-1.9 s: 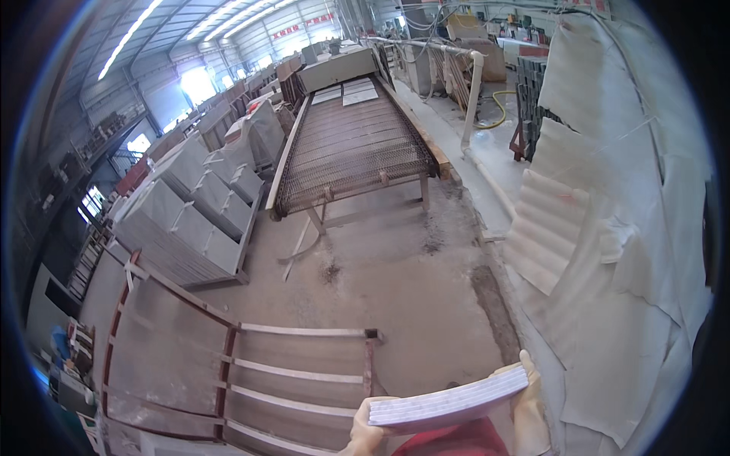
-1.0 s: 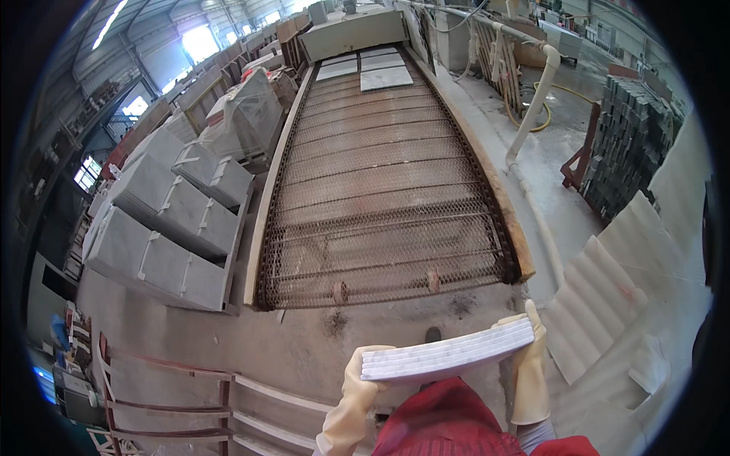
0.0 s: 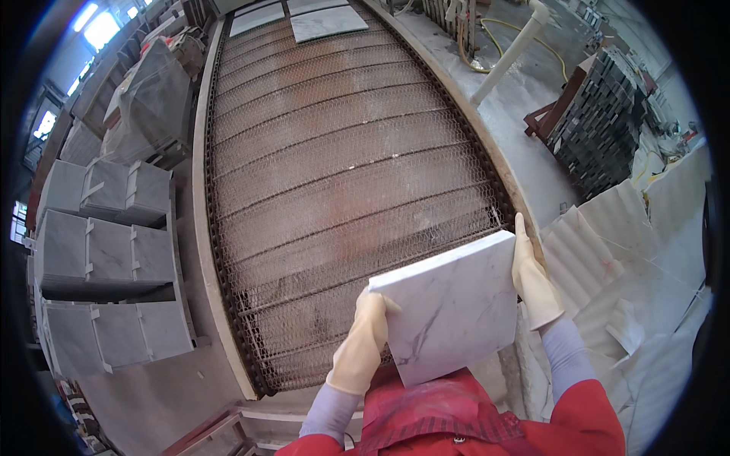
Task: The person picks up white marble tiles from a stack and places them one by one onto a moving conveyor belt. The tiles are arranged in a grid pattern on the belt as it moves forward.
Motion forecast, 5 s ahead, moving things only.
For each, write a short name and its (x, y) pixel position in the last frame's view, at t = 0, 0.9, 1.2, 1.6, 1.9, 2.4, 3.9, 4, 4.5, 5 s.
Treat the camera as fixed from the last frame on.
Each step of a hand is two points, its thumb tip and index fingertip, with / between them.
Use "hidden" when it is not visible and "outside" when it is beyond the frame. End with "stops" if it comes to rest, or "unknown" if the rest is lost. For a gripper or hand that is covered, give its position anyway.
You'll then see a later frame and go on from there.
stack of white marble tiles: (448, 302) (444, 306) (444, 303) (445, 286) stops
white marble tile: (451, 311) (444, 305) (444, 303) (445, 294) (456, 299) (379, 383) (157, 219) (161, 191) (165, 112) (214, 57)
left hand: (396, 310)/(396, 289) (416, 345)/(396, 329) (418, 344)/(402, 329) (442, 342)/(421, 333) (407, 343)/(389, 333) (306, 357)/(320, 360) (131, 226)/(147, 220) (131, 200)/(147, 192) (142, 127)/(156, 119) (194, 74)/(203, 76)
right hand: (520, 213)/(515, 228) (494, 243)/(493, 233) (503, 301)/(502, 280) (510, 274)/(505, 270) (516, 282)/(505, 284) (434, 423)/(432, 389) (217, 223)/(213, 222) (230, 187)/(223, 183) (176, 147)/(185, 146) (209, 72)/(223, 71)

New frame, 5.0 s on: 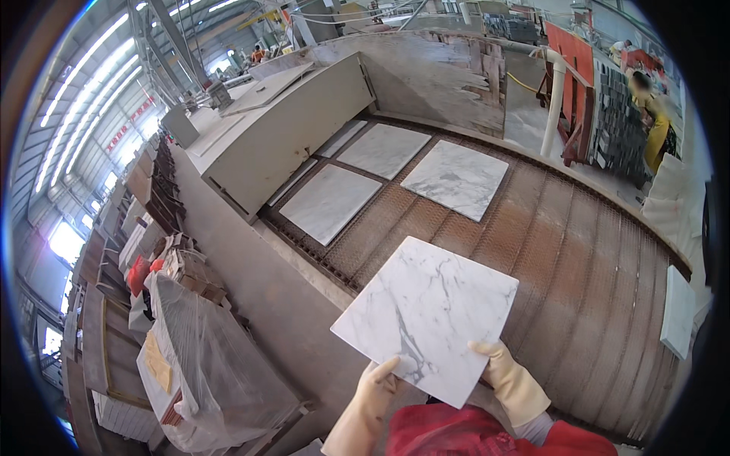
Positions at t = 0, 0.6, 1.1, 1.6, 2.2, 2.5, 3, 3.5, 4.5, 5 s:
white marble tile: (428, 315) (404, 243) (405, 244) (410, 241) stops
white marble tile: (679, 311) (679, 311) (679, 311) (679, 311) (679, 311) (679, 311) (679, 311) (677, 314) (670, 320) (633, 305)
left hand: (394, 357)/(399, 347) (370, 273)/(382, 276) (373, 279)/(385, 283) (373, 273)/(381, 262) (578, 388)/(576, 379) (604, 393)/(603, 387) (630, 363)/(627, 359) (664, 328)/(658, 320) (663, 346)/(657, 337) (638, 330)/(635, 323)
right hand: (473, 345)/(459, 326) (430, 262)/(425, 254) (448, 262)/(444, 265) (552, 367)/(546, 353) outside outside (660, 407)/(659, 399) (676, 348)/(683, 348) (676, 352)/(669, 352) (663, 376)/(653, 376)

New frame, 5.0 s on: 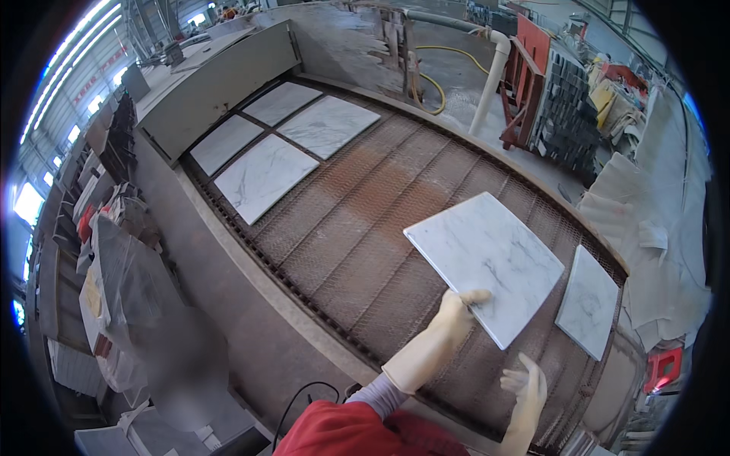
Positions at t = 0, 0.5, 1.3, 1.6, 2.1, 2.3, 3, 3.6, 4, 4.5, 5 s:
white marble tile: (487, 262) (424, 188) (412, 174) (404, 166) stops
white marble tile: (589, 302) (589, 302) (589, 302) (589, 302) (583, 298) (583, 300) (573, 289) (428, 256) (346, 233) (344, 234) (342, 228)
left hand: (486, 290)/(489, 284) (418, 212)/(416, 201) (381, 192)/(385, 197) (468, 208)/(455, 200) (550, 305)/(543, 294) (552, 305)/(543, 293) (538, 276)/(531, 277) (393, 290)/(390, 266) (313, 263)/(319, 252) (307, 261)/(315, 252) (305, 252)/(312, 242)
right hand: (536, 365)/(524, 360) (517, 403)/(506, 398) (500, 388)/(490, 386) (545, 366)/(546, 361) (585, 340)/(597, 344) (590, 342)/(597, 347) (561, 338)/(546, 341) (469, 360)/(455, 357) (480, 380)/(470, 378) (473, 395)/(463, 393) (499, 384)/(490, 379)

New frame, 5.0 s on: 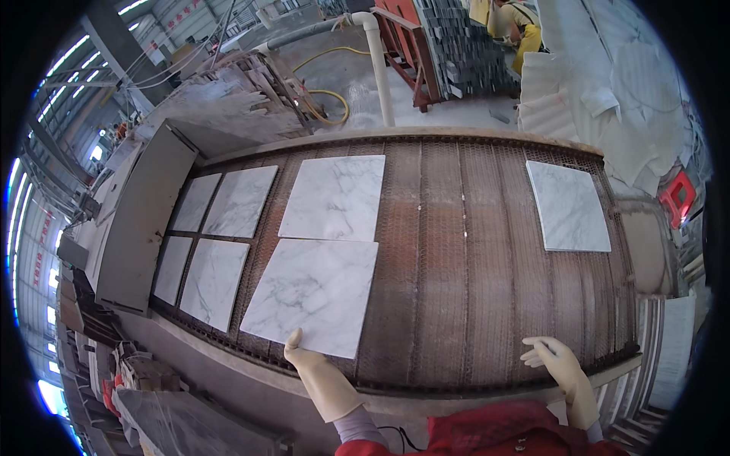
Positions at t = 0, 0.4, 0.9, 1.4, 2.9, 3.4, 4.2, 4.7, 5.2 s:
white marble tile: (568, 207) (568, 207) (568, 207) (568, 207) (568, 207) (556, 209) (552, 219) (573, 244) (570, 246)
left hand: (296, 332)/(297, 317) (295, 324)/(288, 303) (285, 326)/(286, 309) (282, 326)/(285, 306) (362, 298)/(345, 283) (540, 250)/(527, 239) (533, 237)/(515, 230) (566, 234)/(562, 231) (547, 246)/(539, 230)
right hand: (539, 343)/(528, 342) (530, 345)/(519, 343) (532, 351)/(522, 351) (526, 351)/(516, 350) (564, 312)/(557, 305) (592, 247)/(599, 237) (596, 236)/(594, 242) (602, 235)/(602, 231) (596, 282)/(599, 288)

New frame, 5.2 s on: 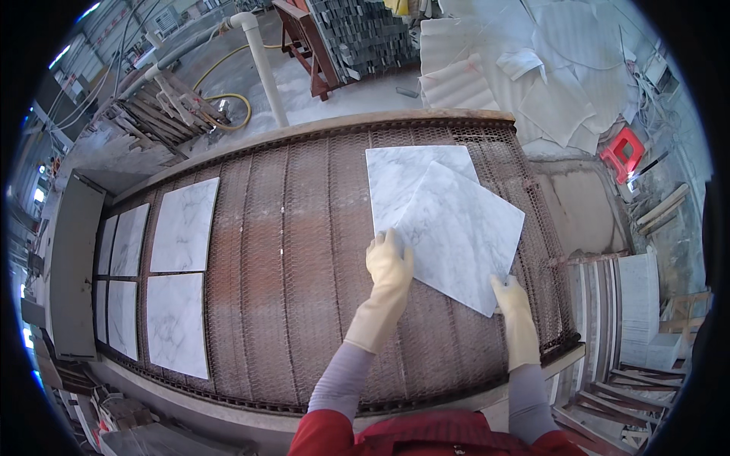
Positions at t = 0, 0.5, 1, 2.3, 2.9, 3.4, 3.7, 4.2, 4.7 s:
white marble tile: (459, 235) (456, 233) (436, 230) (288, 207) (278, 208) stops
white marble tile: (408, 178) (408, 178) (408, 178) (408, 178) (414, 189) (374, 214) (323, 329) (266, 386) (261, 358)
left hand: (408, 246)/(396, 228) (400, 221)/(388, 221) (409, 256)/(411, 246) (275, 252)/(275, 250) (388, 222)/(370, 212) (380, 221)/(389, 217) (356, 308)/(352, 293) (308, 377)/(293, 360) (301, 358)/(289, 346)
right hand: (495, 277)/(506, 280) (508, 264)/(494, 272) (469, 268)/(470, 252) (485, 240)/(492, 228) (469, 212)/(484, 206) (453, 228)/(444, 229) (421, 311)/(411, 292) (343, 356)/(336, 341) (333, 345)/(329, 331)

